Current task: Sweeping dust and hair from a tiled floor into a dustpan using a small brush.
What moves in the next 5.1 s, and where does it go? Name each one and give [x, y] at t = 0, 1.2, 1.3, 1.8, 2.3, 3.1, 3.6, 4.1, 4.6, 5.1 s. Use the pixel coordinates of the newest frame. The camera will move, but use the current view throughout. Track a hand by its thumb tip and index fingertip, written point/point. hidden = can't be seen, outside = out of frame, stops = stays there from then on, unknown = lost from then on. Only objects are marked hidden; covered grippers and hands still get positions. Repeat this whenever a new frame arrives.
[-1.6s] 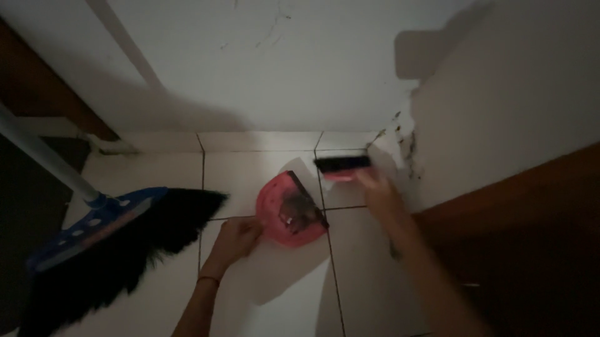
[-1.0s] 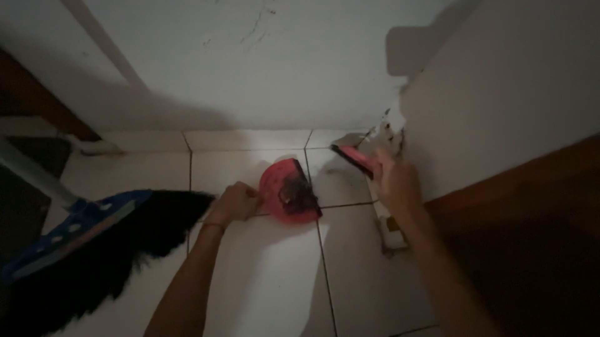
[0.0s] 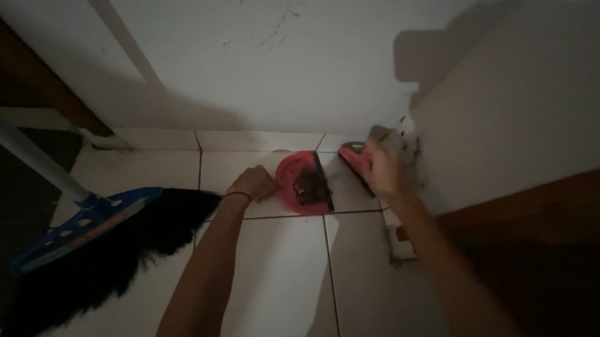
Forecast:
pink dustpan: [304, 183] [304, 187] [304, 187] [302, 188] [303, 190] [301, 190] [297, 188] [292, 191] [289, 219] [263, 255]
small pink hand brush: [357, 166] [365, 171] [346, 182] [340, 178] [329, 172] [345, 158] [340, 157] [344, 158] [362, 157] [349, 203]
left hand: [276, 189]/[259, 197] [277, 194]/[264, 204] [276, 192]/[265, 203] [276, 194]/[263, 204] [277, 193]/[265, 205] [273, 195]/[258, 207] [271, 196]/[259, 208] [268, 201]/[257, 215] [260, 237]/[255, 242] [235, 280]/[233, 300]
right hand: [370, 164]/[372, 163] [370, 165]/[374, 158] [357, 174]/[361, 169] [354, 172]/[358, 169] [337, 168]/[344, 149] [350, 153]/[354, 147] [350, 152]/[353, 148] [354, 150]/[356, 148] [390, 149]/[393, 148] [368, 195]/[369, 180]

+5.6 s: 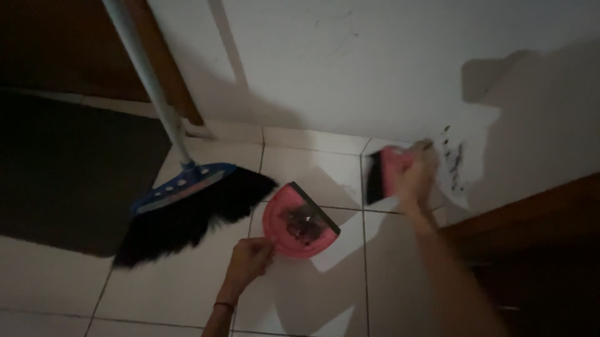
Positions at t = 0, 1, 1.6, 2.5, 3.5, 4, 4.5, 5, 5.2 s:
pink dustpan: [298, 222] [308, 211] [314, 213] [192, 287] [200, 290] [201, 293] [205, 292] [210, 295] [208, 299]
small pink hand brush: [388, 173] [377, 188] [403, 159] [290, 259] [290, 260] [302, 261] [326, 162] [301, 220] [293, 245]
left hand: [273, 240]/[272, 257] [284, 232]/[283, 245] [288, 232]/[289, 243] [172, 327]/outside [177, 319]/outside [179, 325]/outside [182, 325]/outside [185, 326]/outside [184, 329]/outside
right hand: [391, 167]/[395, 163] [404, 192]/[408, 192] [423, 160]/[420, 159] [297, 257]/[300, 253] [286, 249]/[285, 230] [307, 270]/[305, 255] [326, 185]/[330, 177] [294, 241]/[297, 235] [289, 278]/[283, 268]

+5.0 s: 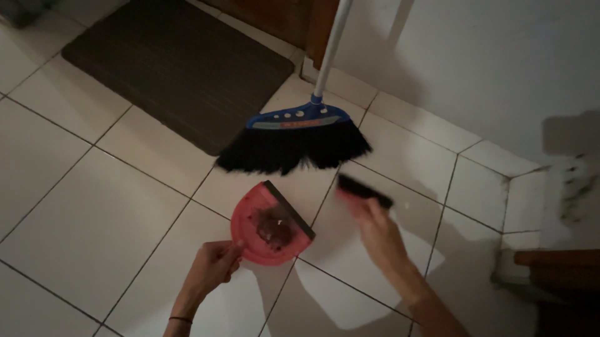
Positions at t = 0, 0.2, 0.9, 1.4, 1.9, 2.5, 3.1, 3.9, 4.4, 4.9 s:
pink dustpan: [270, 225] [267, 227] [267, 226] [281, 199] [384, 187] [392, 188] [359, 181] [286, 168] [232, 239] [207, 260]
small pink hand brush: [361, 198] [346, 218] [330, 235] [330, 235] [330, 235] [330, 235] [330, 235] [374, 150] [320, 146] [309, 86]
blue broom with black bristles and long handle: [305, 118] [305, 118] [305, 118] [297, 124] [469, 166] [483, 182] [505, 164] stops
left hand: [241, 242]/[233, 265] [239, 244]/[232, 266] [235, 242]/[232, 262] [253, 216]/[249, 236] [350, 197]/[337, 212] [360, 199]/[345, 197] [332, 193]/[323, 213] [259, 188]/[259, 208] [206, 265]/[205, 292] [178, 287]/[179, 315]
right hand: [368, 213]/[371, 209] [355, 245]/[352, 233] [323, 274]/[314, 245] [310, 91]/[317, 81] [508, 144]/[519, 144] [527, 176]/[535, 177] [375, 219]/[380, 218] [399, 162]/[401, 165] [330, 150]/[331, 153] [303, 89]/[308, 93]

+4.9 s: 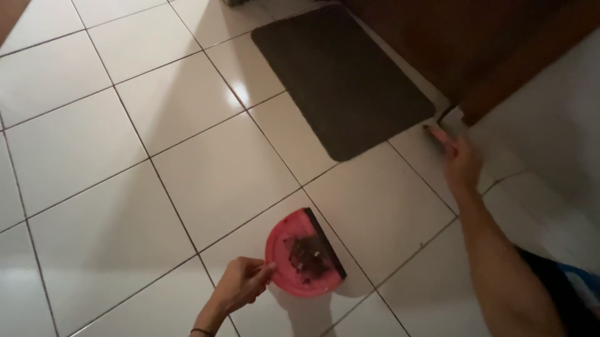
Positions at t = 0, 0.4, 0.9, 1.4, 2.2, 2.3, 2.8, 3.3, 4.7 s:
pink dustpan: [303, 255] [292, 248] [276, 257] [247, 263] [285, 265] [298, 264] [358, 263] [380, 259] [384, 270]
small pink hand brush: [440, 140] [412, 226] [387, 218] [246, 138] [369, 220] [343, 234] [498, 234] [447, 272] [478, 281]
left hand: [273, 264]/[263, 287] [261, 255]/[253, 277] [246, 268]/[234, 290] [219, 281]/[213, 304] [254, 271]/[238, 293] [268, 270]/[253, 290] [328, 262]/[308, 276] [354, 255]/[335, 269] [355, 264]/[345, 268]
right hand: [447, 145]/[450, 150] [436, 237]/[426, 217] [413, 234]/[403, 219] [252, 144]/[251, 141] [401, 225]/[407, 229] [386, 230]/[390, 238] [550, 239]/[553, 244] [488, 303]/[487, 292] [524, 318]/[523, 320]

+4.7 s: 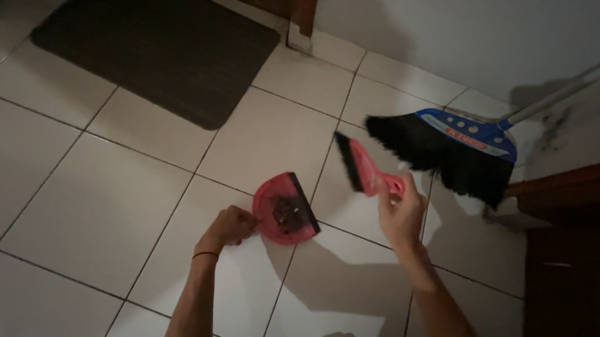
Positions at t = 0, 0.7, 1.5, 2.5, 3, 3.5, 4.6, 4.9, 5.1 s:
pink dustpan: [284, 210] [284, 212] [298, 206] [309, 205] [304, 207] [292, 210] [275, 218] stops
small pink hand brush: [362, 168] [415, 165] [380, 178] [404, 172] [372, 195] [334, 155] [365, 189] [312, 183] [353, 177]
left hand: [258, 221]/[252, 230] [254, 224]/[247, 234] [270, 217]/[268, 220] [283, 210]/[276, 221] [275, 215]/[272, 222] [272, 218]/[257, 234] [252, 226]/[238, 245] [256, 227]/[245, 245] [255, 228]/[243, 248]
right hand: [377, 182]/[380, 183] [421, 180]/[423, 178] [383, 190]/[385, 192] [419, 183]/[422, 190] [386, 191]/[391, 195] [347, 162]/[351, 163] [371, 184]/[374, 188] [332, 185]/[334, 186] [365, 177]/[367, 178]

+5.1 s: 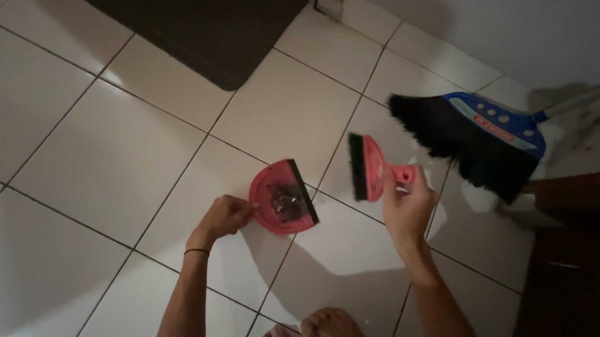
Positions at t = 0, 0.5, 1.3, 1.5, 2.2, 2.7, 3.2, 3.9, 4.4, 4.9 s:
pink dustpan: [282, 198] [281, 196] [267, 189] [239, 186] [151, 239] [146, 241] [153, 240] [167, 239] [165, 238] [170, 231]
small pink hand brush: [371, 168] [390, 163] [338, 147] [330, 132] [282, 250] [205, 159] [176, 160] [206, 91] [217, 141] [140, 213]
left hand: [258, 205]/[244, 223] [258, 203]/[242, 223] [243, 206]/[237, 228] [217, 210]/[219, 233] [125, 270]/[127, 297] [123, 269]/[129, 294] [130, 268]/[134, 293] [144, 262]/[144, 289] [142, 259]/[136, 288] [148, 253]/[147, 278]
right hand: [384, 170]/[386, 172] [415, 169]/[416, 170] [358, 147]/[365, 150] [360, 131]/[365, 129] [295, 219]/[293, 216] [220, 145]/[224, 138] [206, 153]/[202, 150] [229, 93]/[239, 92] [235, 140]/[242, 137] [165, 203]/[175, 199]

